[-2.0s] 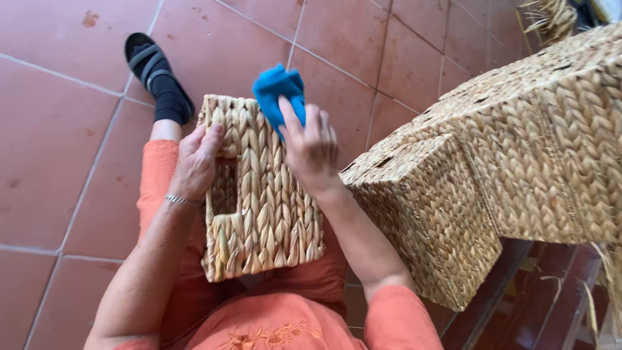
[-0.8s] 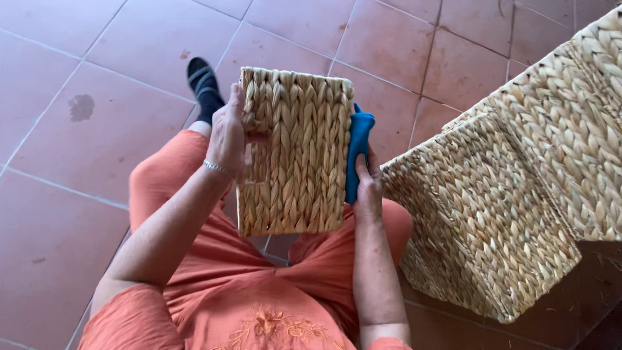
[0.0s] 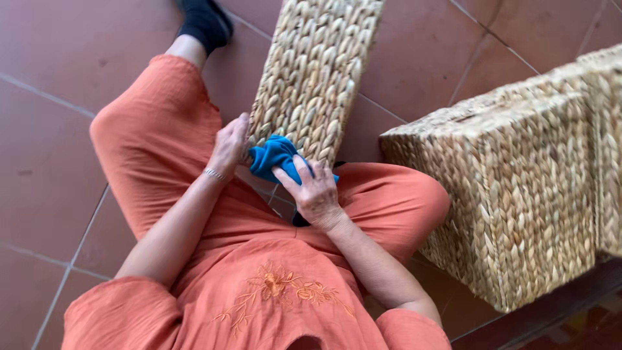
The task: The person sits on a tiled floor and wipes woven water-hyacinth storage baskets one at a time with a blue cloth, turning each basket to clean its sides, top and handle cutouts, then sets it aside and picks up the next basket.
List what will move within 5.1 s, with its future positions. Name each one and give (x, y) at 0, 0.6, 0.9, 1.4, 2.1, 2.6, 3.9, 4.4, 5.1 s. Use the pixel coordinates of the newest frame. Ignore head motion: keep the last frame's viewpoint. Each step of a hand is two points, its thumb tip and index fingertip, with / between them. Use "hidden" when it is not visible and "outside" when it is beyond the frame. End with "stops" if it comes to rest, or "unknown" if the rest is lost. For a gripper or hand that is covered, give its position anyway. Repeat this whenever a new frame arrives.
woven water-hyacinth basket: (313, 78) (318, 76) (313, 74) (312, 81) (311, 74) (305, 73) (292, 61) (294, 56) (299, 48)
blue cloth: (277, 158) (296, 90) (295, 137) (283, 141) (276, 86) outside outside (300, 89) (261, 142)
left hand: (246, 119)/(257, 128) (262, 103)/(277, 116) (269, 88)/(297, 103) (258, 94)/(290, 109) (255, 88)/(285, 107) (257, 86)/(282, 109) (243, 53)/(263, 69) (247, 54)/(263, 65) (251, 57)/(266, 61)
right hand: (297, 176)/(284, 161) (308, 111)/(299, 92) (310, 152)/(303, 142) (293, 161)/(282, 145) (290, 108)/(276, 91) (321, 23)/outside (311, 5)/outside (315, 108)/(304, 88) (279, 161)/(262, 147)

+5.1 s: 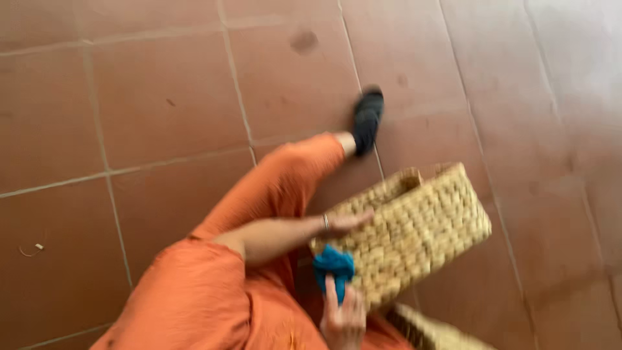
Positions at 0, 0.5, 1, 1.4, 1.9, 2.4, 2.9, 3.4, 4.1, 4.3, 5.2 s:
woven water-hyacinth basket: (406, 233) (381, 251) (386, 260) (382, 254) (392, 250) (393, 248) (389, 254) (386, 258) (394, 249) (387, 252) (424, 249)
blue cloth: (333, 268) (476, 246) (367, 297) (467, 251) (375, 259) (425, 222) (428, 267) (378, 318) (463, 270) (450, 282) (407, 347)
left hand: (376, 210)/(374, 212) (358, 227)/(350, 240) (356, 226)/(359, 246) (352, 226)/(349, 241) (353, 224)/(352, 238) (358, 229)/(357, 245) (360, 227)/(360, 242) (359, 227)/(363, 233) (364, 224)/(368, 226) (404, 203)/(400, 203) (368, 254)/(371, 255)
right hand: (330, 293)/(332, 274) (458, 253)/(480, 246) (365, 317)/(367, 301) (462, 248)/(482, 241) (376, 281)/(374, 264) (415, 238)/(424, 222) (422, 284)/(431, 272) (351, 331)/(378, 319) (466, 265)/(485, 263) (464, 275)/(469, 268) outside/(433, 338)

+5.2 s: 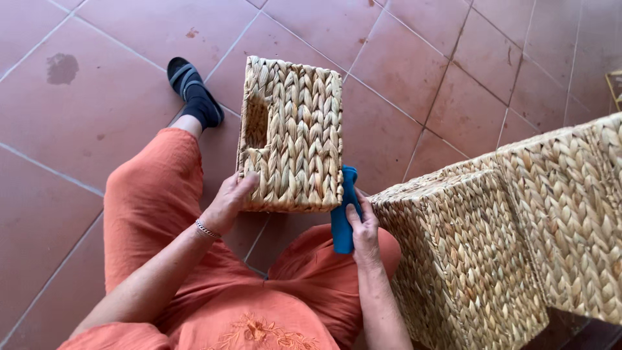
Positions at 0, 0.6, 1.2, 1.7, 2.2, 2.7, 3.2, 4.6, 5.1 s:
woven water-hyacinth basket: (292, 134) (280, 151) (280, 141) (270, 152) (276, 142) (271, 148) (265, 150) (261, 143) (261, 143)
blue cloth: (343, 209) (289, 132) (250, 209) (301, 78) (275, 174) (287, 108) (298, 60) (305, 144) (282, 130)
left hand: (254, 174)/(264, 175) (245, 164)/(248, 177) (240, 151)/(247, 167) (239, 153)/(245, 173) (244, 151)/(250, 161) (229, 144)/(248, 151) (237, 149)/(249, 161) unknown
right hand: (351, 204)/(354, 187) (307, 157)/(296, 134) (267, 227)/(252, 207) (301, 96)/(299, 77) (287, 198)/(281, 178) (289, 134)/(287, 112) (293, 78)/(295, 60) (311, 167)/(305, 145) (286, 154)/(279, 133)

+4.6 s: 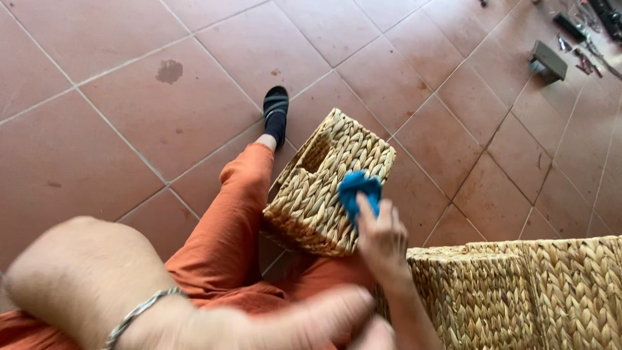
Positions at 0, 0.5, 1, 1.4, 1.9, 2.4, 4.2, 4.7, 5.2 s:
woven water-hyacinth basket: (328, 183) (328, 183) (328, 183) (337, 180) (328, 187) (339, 183) (358, 196) (358, 196) (341, 184)
blue cloth: (360, 194) (345, 178) (381, 138) (324, 228) (372, 141) (344, 214) (399, 314) (351, 232) (371, 139)
right hand: (359, 216)/(360, 196) (342, 198)/(342, 180) (371, 156)/(377, 137) (327, 249)/(325, 228) (361, 162)/(370, 143) (338, 236)/(341, 216) outside/(423, 330) (352, 262)/(369, 233) (366, 151)/(382, 132)

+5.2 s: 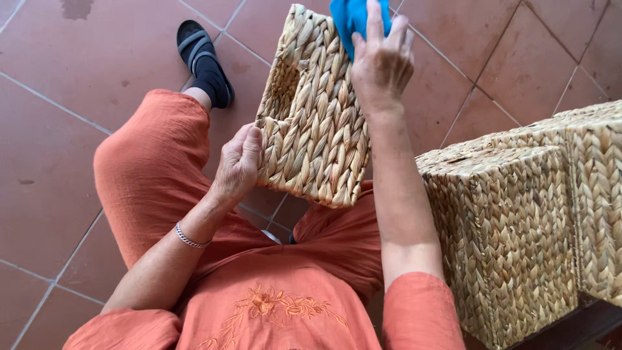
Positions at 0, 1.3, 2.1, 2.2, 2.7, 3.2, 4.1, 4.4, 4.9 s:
woven water-hyacinth basket: (316, 109) (311, 112) (305, 111) (303, 115) (307, 136) (311, 141) (317, 104) (308, 100) (306, 94)
blue cloth: (358, 19) (336, 138) (336, 155) (348, 132) (381, 90) (385, 85) (313, 131) (296, 105) (280, 124)
left hand: (261, 133)/(272, 130) (275, 107)/(283, 108) (276, 110)/(282, 105) (275, 113)/(279, 106) (255, 150)/(266, 140) (293, 13)/(285, 26) (269, 118)/(273, 123) (264, 100)/(271, 112) (260, 107)/(262, 114)
right hand: (354, 41)/(372, 3) (338, 161)/(344, 132) (337, 181)/(342, 153) (349, 154)/(356, 125) (391, 78)/(387, 67) (389, 88)/(387, 74) (318, 152)/(319, 126) (301, 126)/(299, 98) (293, 138)/(283, 119)

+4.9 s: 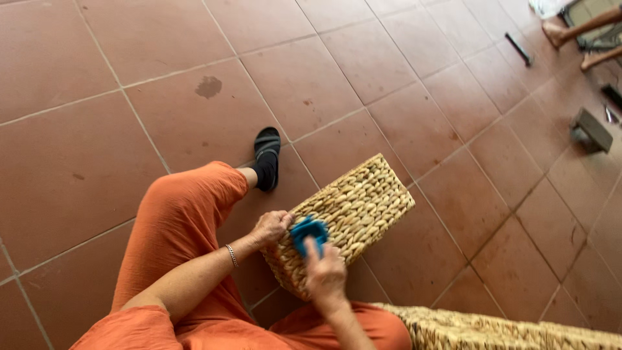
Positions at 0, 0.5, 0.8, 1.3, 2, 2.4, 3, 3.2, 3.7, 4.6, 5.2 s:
woven water-hyacinth basket: (340, 222) (337, 228) (346, 226) (333, 228) (336, 231) (327, 233) (332, 233) (327, 230) (339, 224) (336, 238) (298, 225)
blue cloth: (309, 234) (394, 203) (299, 264) (404, 194) (326, 216) (390, 178) (374, 207) (408, 193) (316, 260) (384, 275) (350, 227)
left hand: (295, 214)/(293, 219) (284, 226)/(282, 232) (283, 226)/(280, 235) (279, 229)/(276, 237) (289, 216)/(285, 228) (289, 217)/(288, 227) (293, 216)/(289, 226) (292, 215)/(289, 226) (289, 217)/(286, 224) (325, 209)/(314, 215) (271, 129)/(272, 145)
right hand: (313, 250)/(314, 231) (380, 211)/(394, 196) (307, 280)/(303, 262) (390, 200)/(404, 185) (329, 231)/(327, 215) (375, 185)/(389, 170) (374, 216)/(376, 201) (394, 197)/(409, 183) (311, 281)/(319, 261) (388, 272)/(396, 264) (336, 236)/(359, 224)

